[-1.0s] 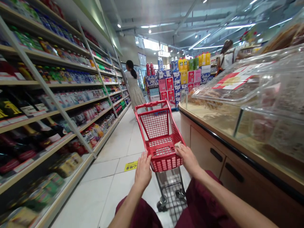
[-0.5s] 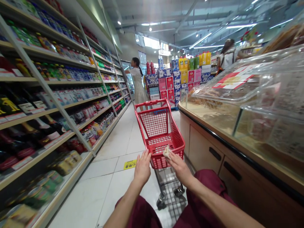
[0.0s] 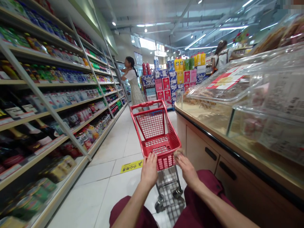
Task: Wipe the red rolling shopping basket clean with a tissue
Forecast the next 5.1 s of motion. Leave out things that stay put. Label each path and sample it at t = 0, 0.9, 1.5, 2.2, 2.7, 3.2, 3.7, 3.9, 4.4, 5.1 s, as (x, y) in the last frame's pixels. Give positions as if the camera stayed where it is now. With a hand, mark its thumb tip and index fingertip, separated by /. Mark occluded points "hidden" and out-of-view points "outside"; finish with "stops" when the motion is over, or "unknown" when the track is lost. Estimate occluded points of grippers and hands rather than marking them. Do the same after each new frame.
crumpled white tissue: (178, 154) (182, 167) (167, 151) (172, 151) (180, 145) (178, 144) (178, 156) (168, 150) (174, 144) (159, 155)
right hand: (183, 167)/(175, 160) (184, 164)/(178, 157) (171, 170)/(165, 163) (176, 153)/(171, 149) (180, 153)/(174, 148) (177, 150)/(173, 146) (179, 150)/(176, 153) (170, 149)/(167, 148) (176, 147)/(171, 142) (165, 157)/(159, 150)

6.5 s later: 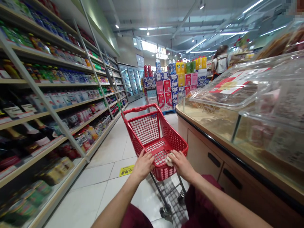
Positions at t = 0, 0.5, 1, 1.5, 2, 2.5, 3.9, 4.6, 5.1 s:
red rolling shopping basket: (155, 142) (154, 141) (148, 151) (144, 154) (147, 155) (146, 156) (146, 149) (151, 151) (149, 152)
crumpled white tissue: (169, 160) (191, 145) (189, 158) (173, 154) (174, 163) (150, 165) (145, 154) (134, 153) (148, 152)
left hand: (155, 163)/(156, 161) (168, 154)/(166, 148) (162, 156)/(159, 156) (151, 159)/(153, 152) (168, 159)/(169, 159) (146, 159)/(151, 153) (135, 155)/(143, 150) (132, 155)/(136, 148) (144, 153)/(147, 147)
right hand: (174, 162)/(168, 156) (195, 149)/(189, 144) (196, 164)/(188, 154) (180, 160)/(172, 151) (192, 165)/(184, 151) (184, 165)/(175, 155) (187, 155)/(181, 152) (190, 155)/(185, 151) (191, 153)/(188, 147)

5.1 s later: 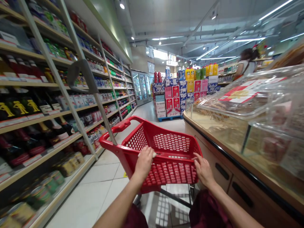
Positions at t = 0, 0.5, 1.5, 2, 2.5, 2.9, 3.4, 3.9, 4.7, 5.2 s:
red rolling shopping basket: (154, 155) (154, 151) (145, 141) (144, 143) (143, 145) (145, 145) (144, 144) (147, 142) (151, 142) (151, 143)
crumpled white tissue: (153, 155) (160, 154) (161, 152) (166, 145) (174, 145) (184, 144) (187, 144) (176, 146) (178, 143) (184, 140)
left hand: (149, 154)/(152, 149) (155, 156)/(159, 150) (151, 150)/(152, 150) (154, 146)/(153, 149) (155, 147)/(154, 150) (157, 147)/(156, 150) (156, 147)/(158, 148) (156, 148)/(159, 149) (149, 149)/(155, 145) (150, 150)/(155, 143)
right hand: (196, 160)/(193, 154) (196, 160)/(192, 153) (162, 154)/(159, 147) (172, 150)/(167, 145) (180, 150)/(174, 144) (183, 150)/(178, 142) (192, 144)/(186, 140) (181, 150)/(174, 145) (180, 149)/(173, 141) (184, 146)/(178, 139)

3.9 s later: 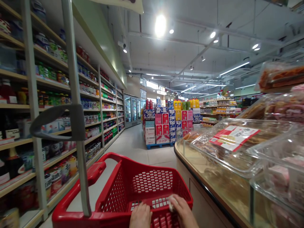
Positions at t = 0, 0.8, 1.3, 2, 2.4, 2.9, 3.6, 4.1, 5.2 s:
red rolling shopping basket: (134, 198) (139, 199) (139, 203) (139, 203) (140, 202) (137, 201) (138, 198) stops
crumpled white tissue: (171, 203) (174, 198) (182, 193) (181, 194) (182, 192) (186, 191) (184, 191) (182, 190) (188, 196)
left hand: (146, 210)/(149, 211) (135, 213)/(144, 203) (137, 217)/(145, 201) (138, 221)/(145, 203) (142, 222)/(147, 203) (144, 221)/(148, 203) (143, 221)/(148, 203) (141, 218)/(147, 206) (140, 226)/(145, 203)
right hand: (178, 210)/(170, 200) (177, 208)/(169, 195) (182, 205)/(175, 192) (181, 204)/(174, 191) (181, 204)/(173, 191) (189, 203)/(181, 188) (185, 201)/(178, 191) (184, 191)/(179, 185) (186, 203)/(179, 191)

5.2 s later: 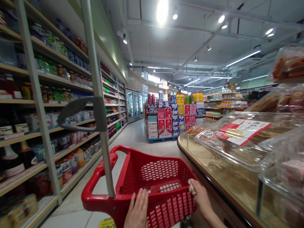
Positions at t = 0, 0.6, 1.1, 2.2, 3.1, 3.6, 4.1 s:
red rolling shopping basket: (144, 189) (146, 186) (142, 185) (146, 189) (141, 183) (148, 190) (149, 191)
crumpled white tissue: (191, 187) (171, 191) hidden (164, 189) (158, 190) (154, 190) (140, 191)
left hand: (146, 213)/(150, 193) (144, 210)/(151, 192) (147, 208)/(152, 191) (144, 212)/(146, 191) (139, 208)/(146, 192) (131, 208)/(134, 189) (123, 211)/(131, 192)
right hand: (189, 193)/(182, 182) (179, 183)/(173, 175) unknown

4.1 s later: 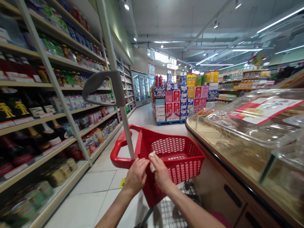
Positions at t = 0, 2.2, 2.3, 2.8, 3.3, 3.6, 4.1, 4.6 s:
red rolling shopping basket: (161, 159) (155, 155) (154, 155) (157, 158) stops
crumpled white tissue: (152, 159) (255, 114) (245, 114) (181, 170) (191, 158) (198, 159) (195, 179) (192, 161)
left hand: (140, 170)/(145, 159) (151, 164)/(155, 155) (151, 164)/(155, 155) (151, 168)/(155, 158) stops
right hand: (160, 166)/(155, 157) (233, 122)/(233, 113) (226, 126)/(226, 117) (180, 178)/(175, 175) (192, 174)/(186, 168) (199, 172)/(193, 166) (196, 178)/(191, 173) (195, 175)/(188, 166)

